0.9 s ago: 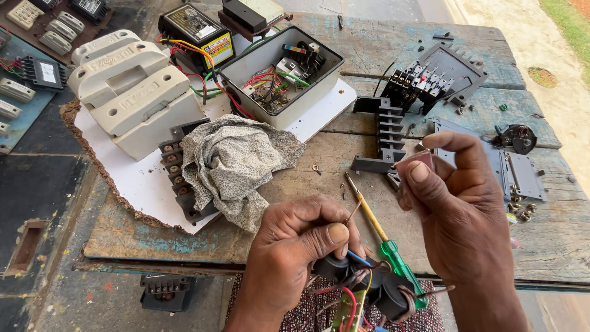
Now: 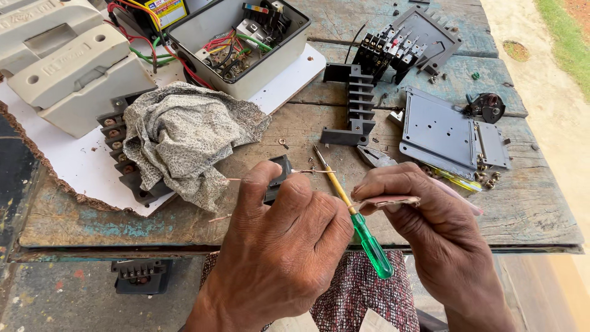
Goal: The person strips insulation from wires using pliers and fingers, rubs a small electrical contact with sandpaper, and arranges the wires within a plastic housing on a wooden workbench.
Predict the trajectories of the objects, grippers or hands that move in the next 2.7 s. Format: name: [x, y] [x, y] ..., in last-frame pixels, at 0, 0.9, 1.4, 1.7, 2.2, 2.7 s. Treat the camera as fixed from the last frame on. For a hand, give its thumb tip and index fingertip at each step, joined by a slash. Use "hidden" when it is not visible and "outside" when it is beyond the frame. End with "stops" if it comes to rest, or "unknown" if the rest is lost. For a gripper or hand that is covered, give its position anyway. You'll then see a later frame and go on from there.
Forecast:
black coil assembly with wires: [277, 184] [303, 201] hidden hidden hidden hidden
reddish sandpaper piece: [389, 200] [371, 232] [369, 225] [362, 227] [363, 225] [369, 221]
left hand: [345, 225]/[335, 210] [318, 249]/[336, 223] [326, 230]/[337, 216] [321, 227]/[332, 218] [315, 225]/[328, 219] [310, 225]/[331, 211]
right hand: [386, 203]/[363, 194] [365, 225]/[356, 210] [373, 220]/[359, 202] [364, 220]/[351, 204] [367, 221]/[351, 207] [379, 216]/[354, 201]

